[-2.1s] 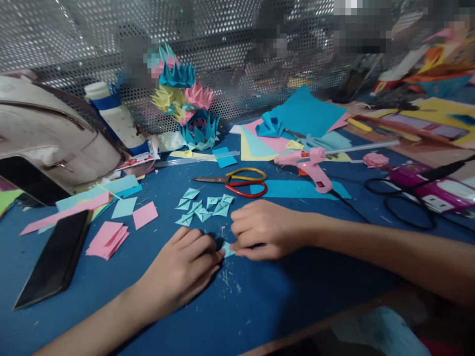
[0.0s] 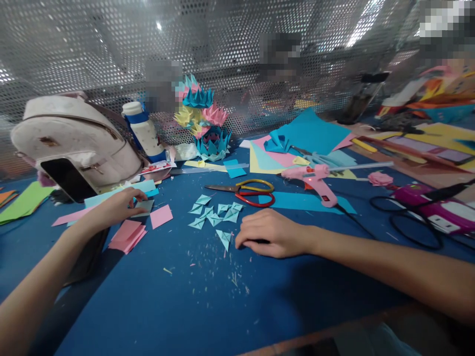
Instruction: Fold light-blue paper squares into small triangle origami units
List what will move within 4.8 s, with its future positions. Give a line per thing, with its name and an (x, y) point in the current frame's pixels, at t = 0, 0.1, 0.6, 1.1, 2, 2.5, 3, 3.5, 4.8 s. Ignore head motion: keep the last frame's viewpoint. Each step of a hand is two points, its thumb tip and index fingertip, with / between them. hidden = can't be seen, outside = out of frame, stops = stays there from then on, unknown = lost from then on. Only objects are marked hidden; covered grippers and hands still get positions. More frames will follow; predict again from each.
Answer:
folded light-blue paper triangle: (224, 238) (224, 238) (221, 229) (217, 223) stops
light-blue paper square: (143, 208) (143, 207) (143, 207) (143, 204) (141, 198) (214, 232) (238, 251) (233, 246) (236, 251)
right hand: (245, 245)/(237, 251) (248, 260)/(235, 264) (245, 266)/(226, 263) (244, 258)/(226, 257) (244, 257)/(226, 256) (240, 239)/(239, 237) (241, 238)/(242, 231) (238, 243)/(249, 244) (248, 251)/(239, 254)

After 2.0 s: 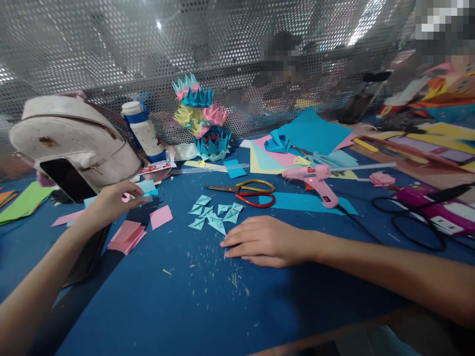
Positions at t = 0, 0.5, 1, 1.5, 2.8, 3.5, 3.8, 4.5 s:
light-blue paper square: (141, 199) (215, 235) (241, 257) (232, 247) stops
left hand: (146, 195)/(145, 190) (216, 226)/(213, 225) (245, 242)/(247, 248) (232, 238)/(235, 263) (221, 263)/(234, 258) (223, 265)/(236, 261) stops
right hand: (244, 259)/(226, 258) (240, 240)/(239, 238) (241, 239)/(242, 232) (238, 245)/(249, 245) (248, 252)/(239, 256) (251, 251)/(241, 256) (251, 251)/(242, 257) (247, 256)/(241, 258)

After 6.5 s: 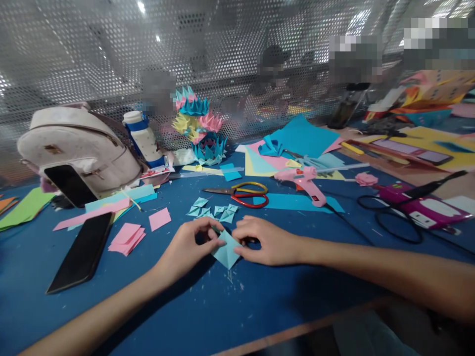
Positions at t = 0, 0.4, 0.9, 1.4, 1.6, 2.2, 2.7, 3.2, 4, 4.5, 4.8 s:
left hand: (223, 237)/(222, 236) (223, 246)/(223, 249) (218, 258)/(232, 259) (221, 261)/(233, 262) (221, 264)/(234, 263) (213, 283)/(228, 261) (212, 288)/(227, 262) (221, 267)/(226, 255) (220, 246)/(220, 249) (219, 254)/(229, 256) (217, 251)/(229, 255)
right hand: (234, 250)/(249, 251) (234, 246)/(236, 246) (244, 253)/(231, 258) (245, 251)/(232, 257) (245, 252)/(232, 258) (245, 253)/(233, 258) (235, 259)/(225, 252) (236, 260)/(239, 248) (235, 246)/(248, 249) (240, 244)/(232, 251) (243, 252)/(230, 255)

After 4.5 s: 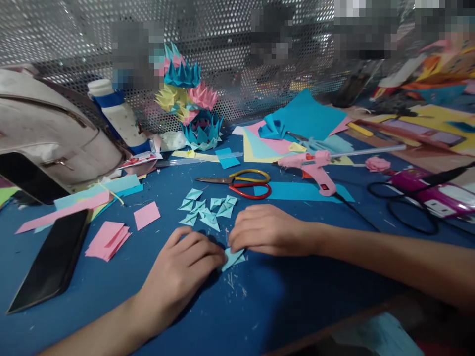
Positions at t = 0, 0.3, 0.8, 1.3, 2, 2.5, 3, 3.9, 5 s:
light-blue paper square: (233, 258) (230, 258) (229, 258) (230, 256) (230, 257) (226, 257) (235, 256) (235, 248) (228, 256)
left hand: (217, 260)/(230, 260) (215, 258)/(229, 259) (215, 261)/(227, 259) (218, 261)/(229, 259) (218, 261)/(230, 259) (216, 291)/(225, 267) (212, 271)/(231, 250) (225, 249)/(230, 249) (219, 247)/(226, 255)
right hand: (242, 246)/(233, 253) (246, 256)/(231, 257) (244, 255)/(232, 258) (242, 258)/(232, 258) (240, 258)/(233, 257) (235, 263)/(232, 257) (242, 245)/(257, 250) (234, 263)/(236, 247) (231, 262)/(236, 248)

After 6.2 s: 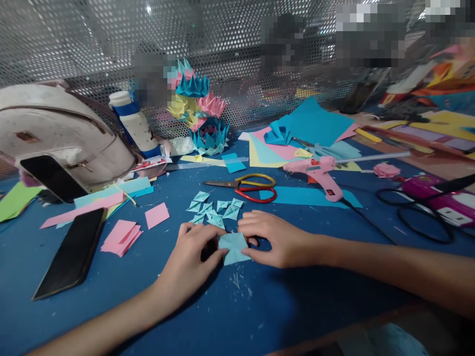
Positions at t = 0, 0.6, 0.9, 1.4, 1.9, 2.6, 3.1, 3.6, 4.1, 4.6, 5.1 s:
light-blue paper square: (235, 248) (236, 260) (239, 259) (238, 256) (236, 257) (234, 258) (237, 261) (234, 268) (239, 257) (240, 265) (245, 266)
left hand: (224, 246)/(228, 242) (223, 248)/(234, 254) (221, 265)/(236, 258) (222, 266)/(235, 261) (225, 282)/(233, 263) (237, 265)/(230, 252) (230, 256)/(229, 253) (216, 248)/(230, 271) (219, 246)/(235, 259) (234, 257)/(240, 250) (228, 279)/(239, 263)
right hand: (242, 251)/(257, 248) (247, 256)/(236, 256) (250, 267)/(237, 257) (250, 266)/(238, 260) (248, 272)/(237, 260) (242, 262)/(248, 252) (241, 248)/(245, 249) (238, 260)/(230, 249) (242, 258)/(261, 258) (241, 252)/(256, 253) (241, 249)/(243, 251)

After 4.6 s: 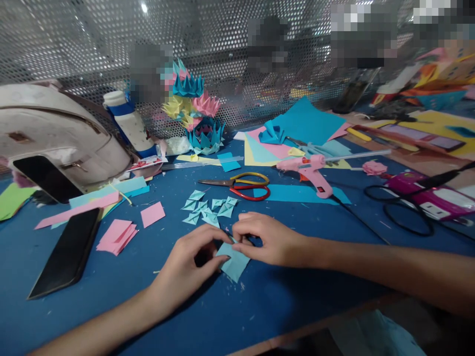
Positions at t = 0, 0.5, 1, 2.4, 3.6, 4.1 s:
left hand: (227, 252)/(233, 246) (221, 273)/(232, 258) (217, 273)/(231, 256) (218, 272)/(232, 258) (219, 272)/(234, 259) (220, 271)/(236, 256)
right hand: (234, 247)/(249, 248) (234, 245)/(236, 246) (236, 244)/(237, 247) (242, 248)/(235, 253) stops

